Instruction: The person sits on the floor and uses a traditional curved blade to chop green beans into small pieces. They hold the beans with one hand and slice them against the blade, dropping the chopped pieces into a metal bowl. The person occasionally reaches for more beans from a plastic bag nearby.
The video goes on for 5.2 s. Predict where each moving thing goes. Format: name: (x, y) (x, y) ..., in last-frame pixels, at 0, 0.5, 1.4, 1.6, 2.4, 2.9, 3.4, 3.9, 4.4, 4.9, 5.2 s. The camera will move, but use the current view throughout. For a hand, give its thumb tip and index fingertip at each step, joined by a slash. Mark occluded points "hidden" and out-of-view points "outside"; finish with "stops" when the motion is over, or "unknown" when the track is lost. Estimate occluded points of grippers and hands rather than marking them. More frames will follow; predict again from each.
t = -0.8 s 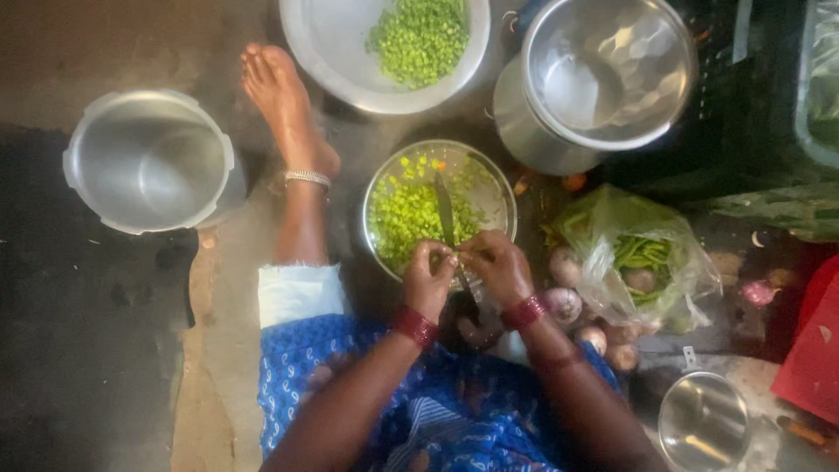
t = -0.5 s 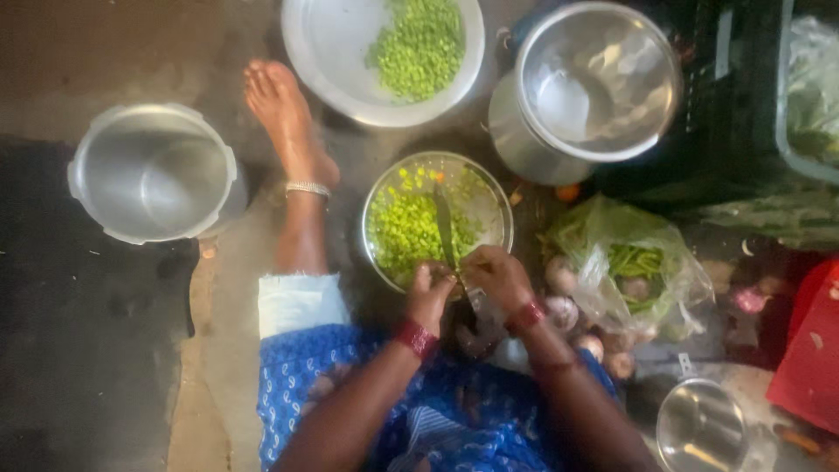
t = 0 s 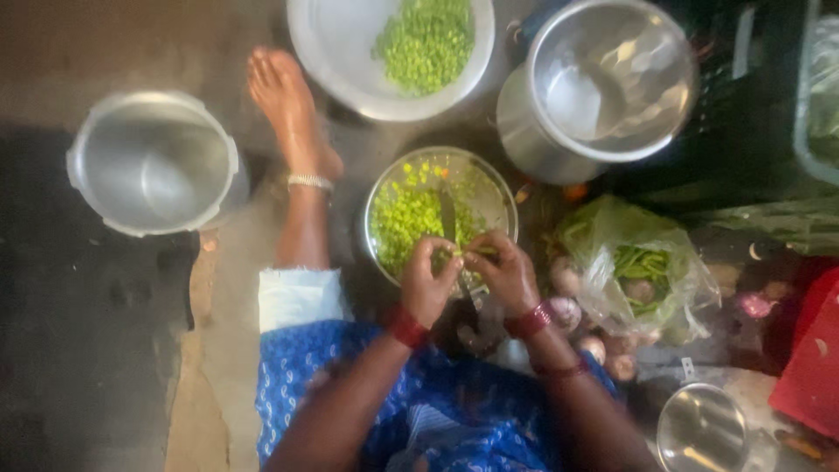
left hand: (459, 259)/(449, 249) (451, 252)/(446, 241) (451, 259)/(443, 251) (458, 263)/(449, 249) (442, 260)/(441, 254) (462, 258)/(455, 251) (453, 271)/(449, 260) (425, 247)/(428, 225) (393, 246)/(382, 217) (396, 271)/(401, 245) (439, 286)/(444, 262)
right hand: (469, 260)/(475, 250) (465, 247)/(466, 243) (468, 250)/(467, 250) (471, 253)/(472, 245) (476, 250)/(475, 242) (470, 256)/(474, 251) (469, 256)/(469, 251) (479, 243)/(479, 237) (425, 230)/(426, 215) (432, 217)/(430, 204) (439, 260)/(439, 247)

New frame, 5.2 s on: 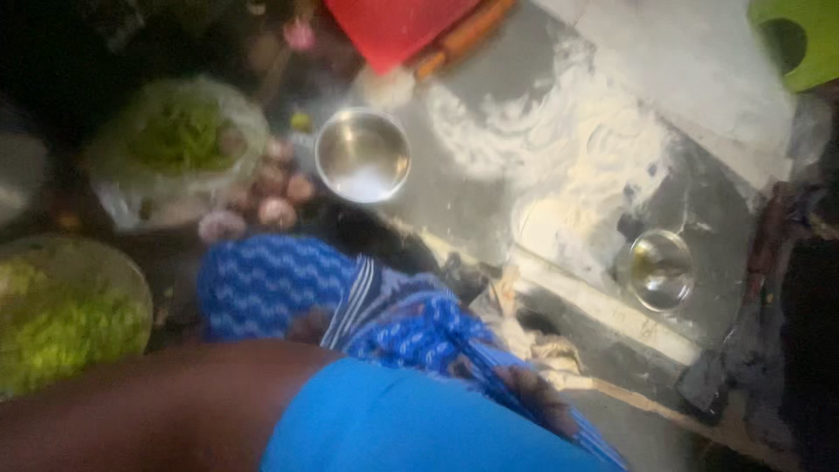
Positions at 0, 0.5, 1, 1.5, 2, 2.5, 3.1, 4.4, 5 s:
orange and green chillies: hidden hidden hidden hidden hidden (201, 142) (113, 463) outside (139, 282)
left hand: (135, 361)/(125, 335) (113, 432)/(102, 398) outside/(87, 430) (97, 443)/(97, 400) (95, 424)/(106, 385) (102, 428)/(97, 396) (113, 469)/(108, 454) outside (118, 456)/(103, 442)
right hand: (149, 322)/(134, 317) (143, 360)/(131, 352) (200, 194)/(180, 175) (255, 215)/(228, 207) (222, 166)/(232, 156) (224, 181)/(200, 151) outside outside (134, 282)/(125, 270)

